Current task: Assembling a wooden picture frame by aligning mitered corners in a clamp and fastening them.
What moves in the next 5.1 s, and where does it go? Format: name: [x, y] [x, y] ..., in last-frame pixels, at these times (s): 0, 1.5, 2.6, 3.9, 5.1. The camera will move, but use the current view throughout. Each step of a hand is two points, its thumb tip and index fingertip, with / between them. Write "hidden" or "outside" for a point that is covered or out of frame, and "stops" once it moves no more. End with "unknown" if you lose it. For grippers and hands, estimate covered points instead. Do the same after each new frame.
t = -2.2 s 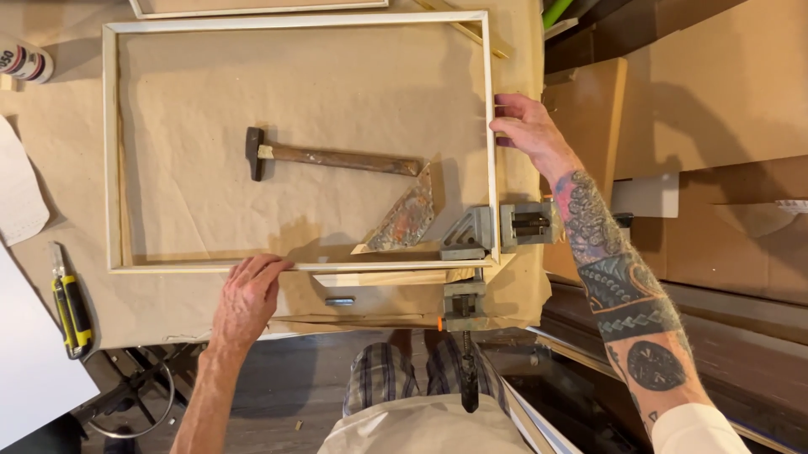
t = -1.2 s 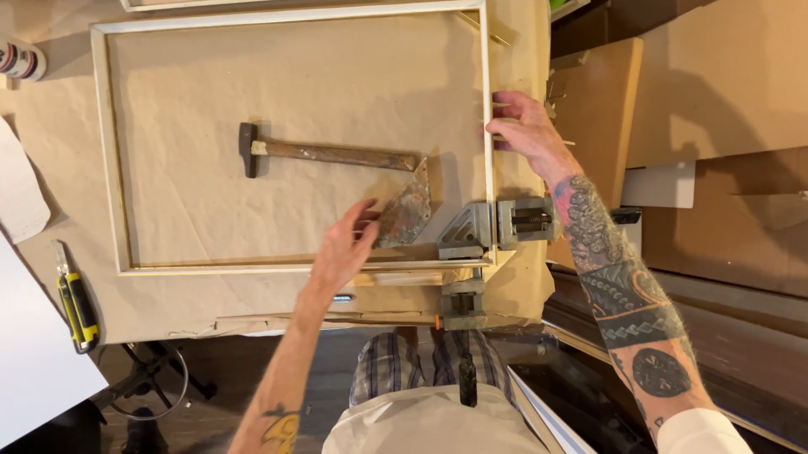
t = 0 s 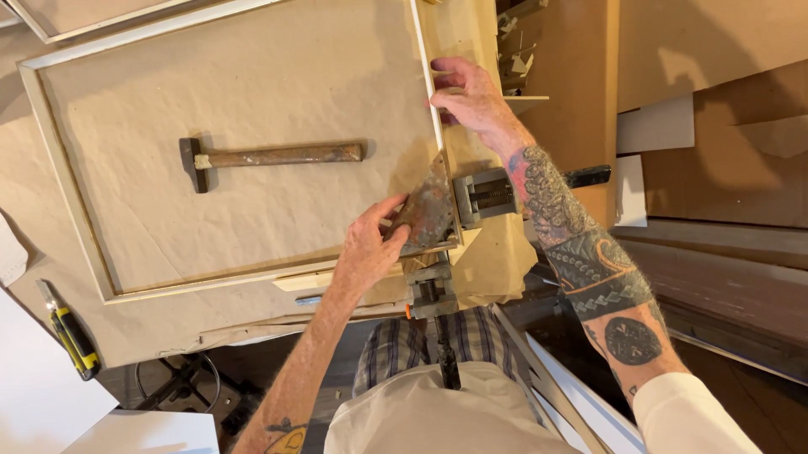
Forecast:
short mitered wood strip: [347, 274] [391, 269] stops
left hand: [406, 227]/[408, 197] [356, 288]/[386, 272] [426, 266]/[423, 258] stops
right hand: [433, 106]/[430, 64] [527, 297]/[525, 275] [446, 372]/[457, 359] [455, 362]/[434, 370] [422, 349]/[450, 355]

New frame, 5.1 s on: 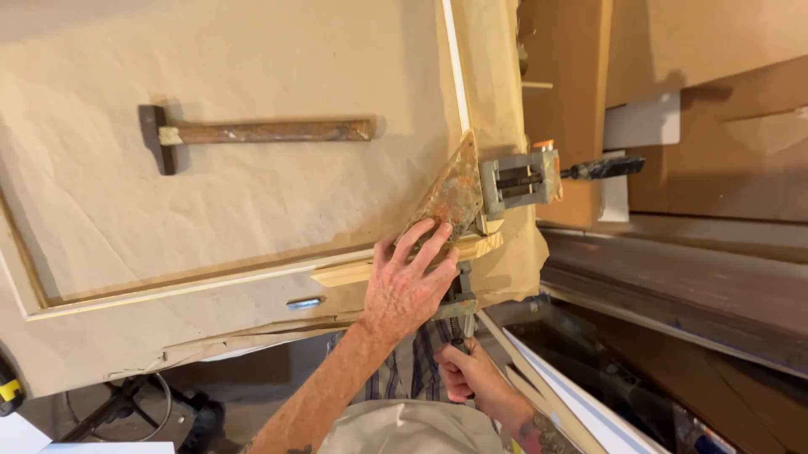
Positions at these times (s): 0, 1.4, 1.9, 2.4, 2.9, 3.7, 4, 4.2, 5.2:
rusty triangular metal plate: [453, 197] [460, 185] [454, 181] [447, 187] [454, 182] [456, 185] [455, 186] [455, 184] [461, 173]
black clamp screw handle: [609, 168] [609, 168] [609, 168] [609, 168] [598, 169] [600, 164] [597, 166] [602, 162] [591, 159]
left hand: [452, 258]/[451, 255] [474, 242]/[478, 226] [478, 233]/[478, 222] [481, 251]/[488, 219] [484, 252]/[489, 220] [483, 255]/[487, 219] [483, 253]/[488, 219] [483, 252]/[482, 225] [485, 259]/[485, 232]

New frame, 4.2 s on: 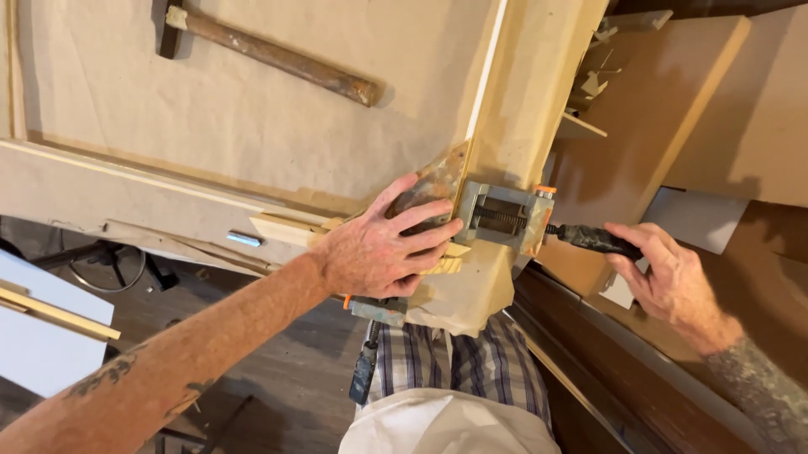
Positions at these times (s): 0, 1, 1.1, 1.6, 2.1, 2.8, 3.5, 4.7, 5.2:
wooden picture frame: [250, 38] [250, 38] [250, 38] [250, 38] [250, 38] [250, 38] [250, 38] [275, 34] [286, 39]
rusty triangular metal plate: [432, 193] [441, 185] [443, 182] [445, 186] [444, 181] [433, 189] [434, 191] [424, 216] [424, 216]
black clamp screw handle: [362, 375] [362, 375] [362, 375] [362, 375] [362, 375] [368, 360] [370, 369] [377, 393] [377, 393]
black clamp screw handle: [602, 241] [585, 237] [586, 235] [584, 236] [580, 250] [591, 250] stops
left hand: [423, 275]/[435, 246] [422, 282]/[434, 256] [423, 282]/[436, 253] [424, 287]/[434, 259] [420, 286]/[446, 255] [418, 272]/[437, 243] [423, 268]/[443, 247] [306, 228]/[323, 226] [308, 229]/[322, 228]
right hand: [613, 263]/[612, 227] [589, 244]/[594, 253] [588, 240]/[595, 253] [574, 239]/[597, 259] [554, 262]/[582, 214] [387, 343]/[356, 369] [387, 374]/[340, 370] [367, 274]/[442, 275] [373, 277]/[423, 272]

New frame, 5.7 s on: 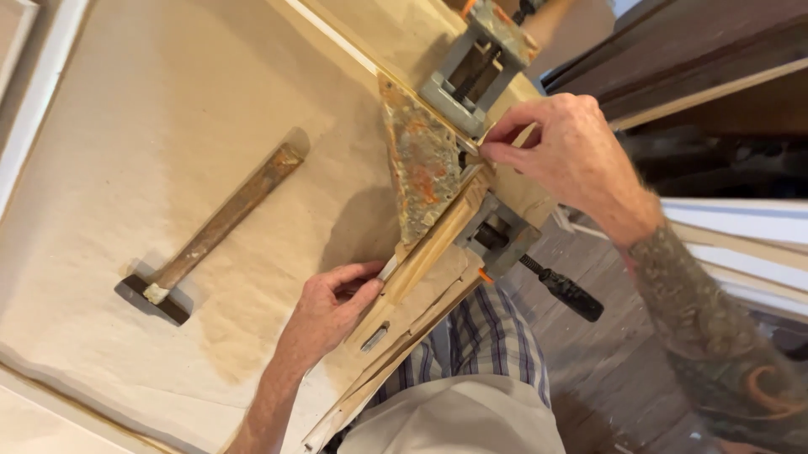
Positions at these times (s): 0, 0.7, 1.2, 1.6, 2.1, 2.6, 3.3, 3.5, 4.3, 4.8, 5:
wooden picture frame: [196, 214] [188, 221] [199, 212] [201, 212] [205, 210] [204, 208] [222, 190] stops
rusty triangular metal plate: [419, 164] [419, 164] [419, 164] [419, 164] [419, 164] [419, 164] [419, 164] [412, 145] [419, 140] stops
short mitered wood strip: [427, 252] [427, 252] [421, 257] [420, 254] [420, 256] [423, 255] [429, 251] [429, 248] [438, 244] [446, 244] [444, 240]
left hand: [380, 284]/[387, 268] [382, 285]/[388, 269] [379, 283]/[387, 268] [380, 282]/[388, 269] [383, 279]/[388, 265] [384, 280]/[387, 263] [413, 231]/[419, 198] [481, 224]/[486, 157] [491, 188]/[501, 157] [480, 212]/[499, 153] [486, 206]/[498, 152]
right hand: [484, 152]/[488, 153] [488, 156]/[489, 155] [454, 227]/[481, 184] [458, 217]/[481, 169] [455, 217]/[485, 163] [458, 215]/[486, 161] [460, 216]/[490, 160] [464, 215]/[491, 163] [468, 215]/[498, 163] [467, 219]/[500, 169] [467, 228]/[498, 171]

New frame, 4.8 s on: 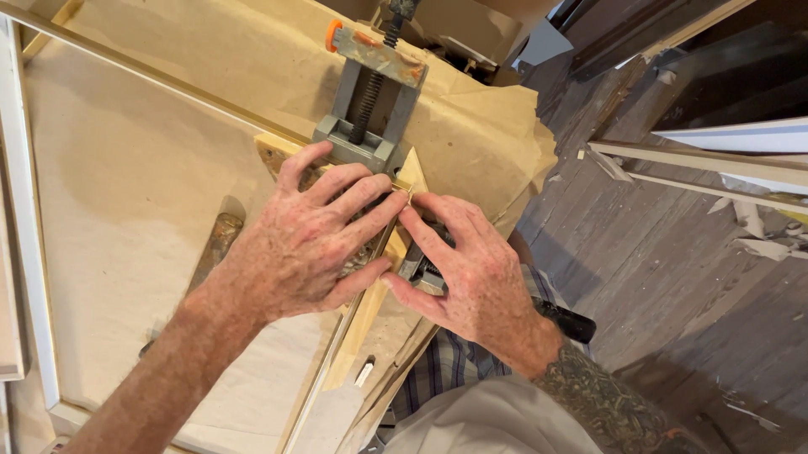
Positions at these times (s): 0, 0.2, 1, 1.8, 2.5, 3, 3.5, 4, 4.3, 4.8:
right hand: [383, 273]/[405, 213] [387, 281]/[410, 210] [408, 194]/[412, 144] [335, 403]/[349, 364] [309, 381]/[336, 335] [314, 383]/[331, 341] [324, 396]/[365, 341] [416, 243]/[428, 157] [440, 241]/[447, 152] [498, 251]/[513, 199]

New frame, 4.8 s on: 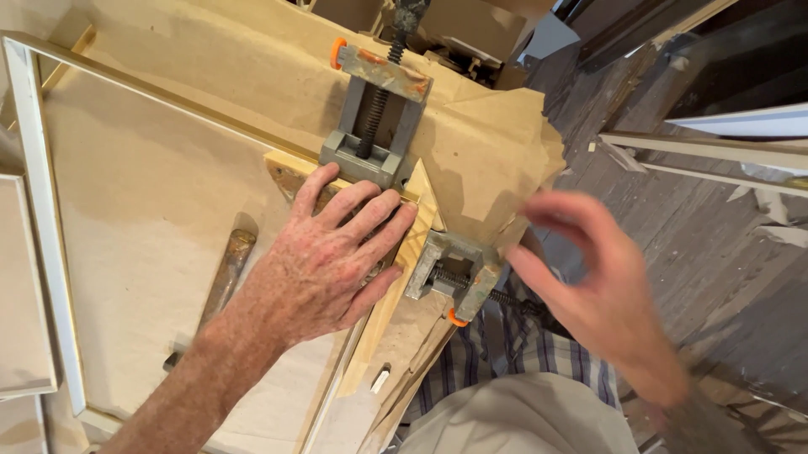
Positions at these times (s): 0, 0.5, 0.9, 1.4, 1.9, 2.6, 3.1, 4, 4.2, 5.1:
rusty triangular metal plate: [323, 212] [318, 215] [318, 213] [318, 214] [321, 210] [318, 214] [309, 227] [313, 211] [307, 206] [314, 199]
black clamp screw handle: [537, 310] [560, 325] [561, 327] [561, 327] [563, 325] [570, 320] [526, 320] [522, 308] stops
left hand: [404, 271]/[408, 210] [396, 273]/[404, 214] [398, 275]/[404, 216] [401, 271]/[395, 218] [394, 273]/[417, 221] [389, 269]/[385, 232] [364, 176]/[315, 110] [390, 210]/[369, 173] [433, 244]/[390, 190] [345, 150]/[276, 101]
right hand: [512, 259]/[526, 207] [561, 350]/[567, 316] [574, 319]/[558, 328] [557, 347]/[551, 320] [560, 344]/[554, 317] [582, 335]/[573, 300] [513, 322]/[528, 321] [495, 323]/[534, 339] [493, 323]/[511, 341] [500, 330]/[495, 296]

